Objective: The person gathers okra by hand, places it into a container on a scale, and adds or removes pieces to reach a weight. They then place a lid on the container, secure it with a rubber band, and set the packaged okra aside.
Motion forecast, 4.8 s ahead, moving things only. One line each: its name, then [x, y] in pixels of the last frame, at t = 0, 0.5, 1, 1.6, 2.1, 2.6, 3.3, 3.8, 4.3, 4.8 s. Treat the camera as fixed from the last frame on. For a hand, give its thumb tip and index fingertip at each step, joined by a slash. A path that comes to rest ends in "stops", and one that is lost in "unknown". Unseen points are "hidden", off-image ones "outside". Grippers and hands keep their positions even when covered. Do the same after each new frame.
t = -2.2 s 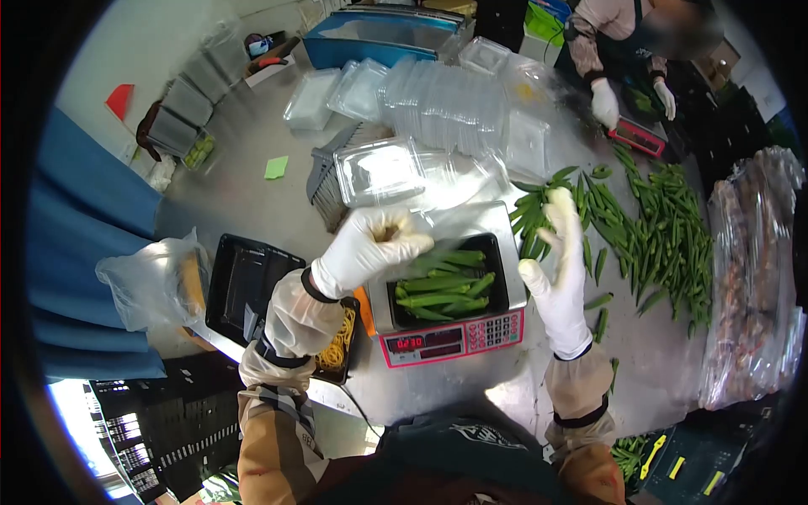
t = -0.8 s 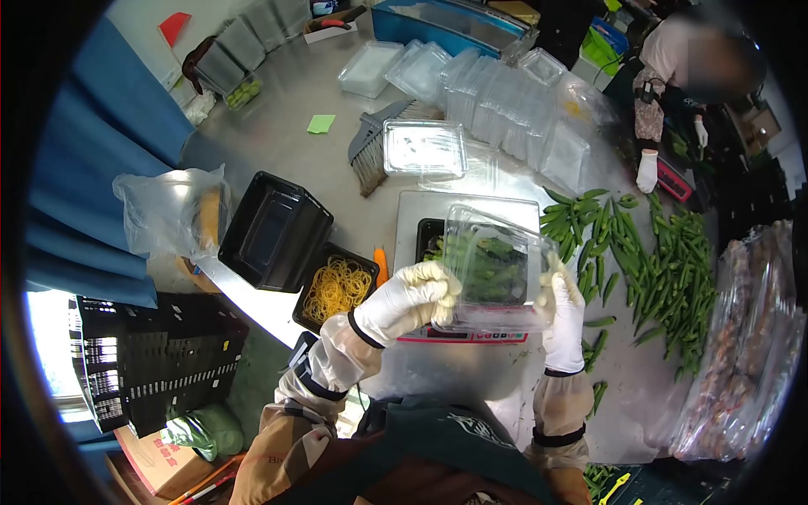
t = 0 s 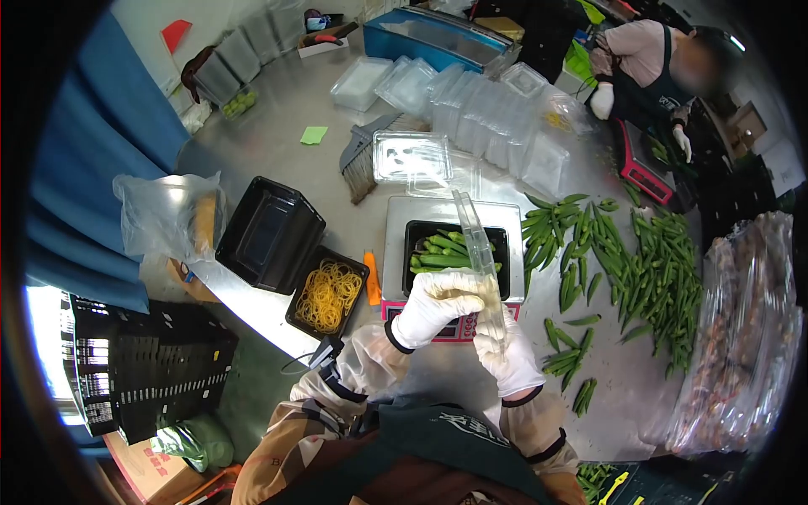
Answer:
clear plastic lid: [477, 259] [488, 261] [439, 186] [353, 150] [450, 224] [462, 258] [457, 254] [455, 254] [454, 260] [462, 268]
clear plastic lid: [480, 259] [491, 260] [469, 210] [439, 168] [449, 173] stops
left hand: [480, 306]/[483, 290] [484, 297]/[491, 275] [453, 241]/[450, 234] [339, 189]/[339, 176] [416, 252]/[419, 233] [413, 258]/[407, 221] [412, 238]/[416, 213] [406, 216]/[413, 222] [406, 220]/[415, 232] [435, 267]/[421, 223]
right hand: [501, 303]/[493, 308] [498, 305]/[485, 306] [503, 248]/[488, 247] [474, 182]/[463, 172] [519, 228]/[516, 211] [517, 273]/[525, 252] [505, 275]/[513, 256] [506, 223]/[500, 224] [501, 226]/[495, 237] [508, 254]/[525, 232]

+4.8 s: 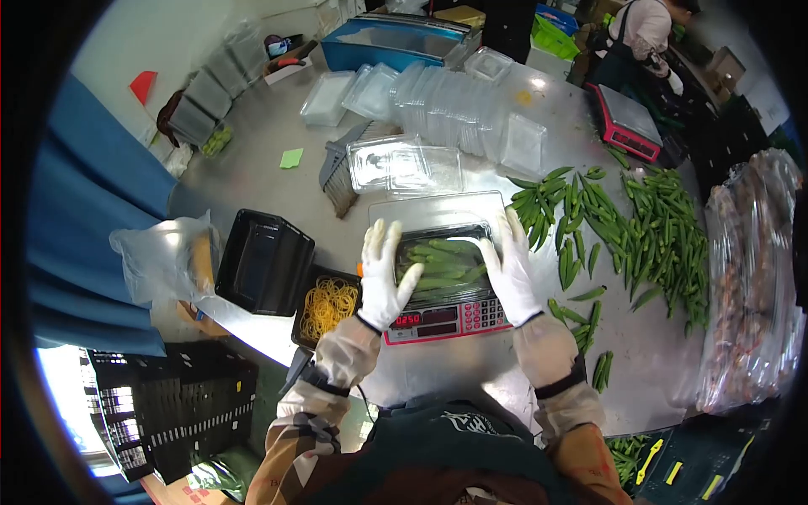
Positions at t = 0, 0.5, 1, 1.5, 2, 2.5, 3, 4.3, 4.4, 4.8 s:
black tray of okra: [444, 266] [444, 266] [444, 266] [444, 266] [444, 266] [444, 266] [444, 266] [415, 342] [403, 361] [332, 405]
clear plastic lid: [444, 264] [444, 262] [441, 265] [439, 258] [439, 266] [440, 264] [442, 267] [411, 342] [398, 362] [327, 405]
left hand: [418, 267]/[395, 226] [416, 270]/[397, 229] [390, 297]/[382, 282] [378, 279]/[368, 261] [400, 282]/[381, 257] [393, 243]/[394, 238] [385, 301]/[387, 299] [354, 334]/[358, 329] [341, 361]/[350, 342] [308, 416]/[316, 399]
right hand: [489, 241]/[503, 216] [491, 253]/[493, 229] [503, 293]/[508, 276] [502, 270]/[512, 244] [492, 267]/[494, 242] [494, 264]/[495, 241] [504, 301]/[498, 290] [456, 279]/[446, 280] [430, 300]/[424, 306] [323, 326]/[321, 317]

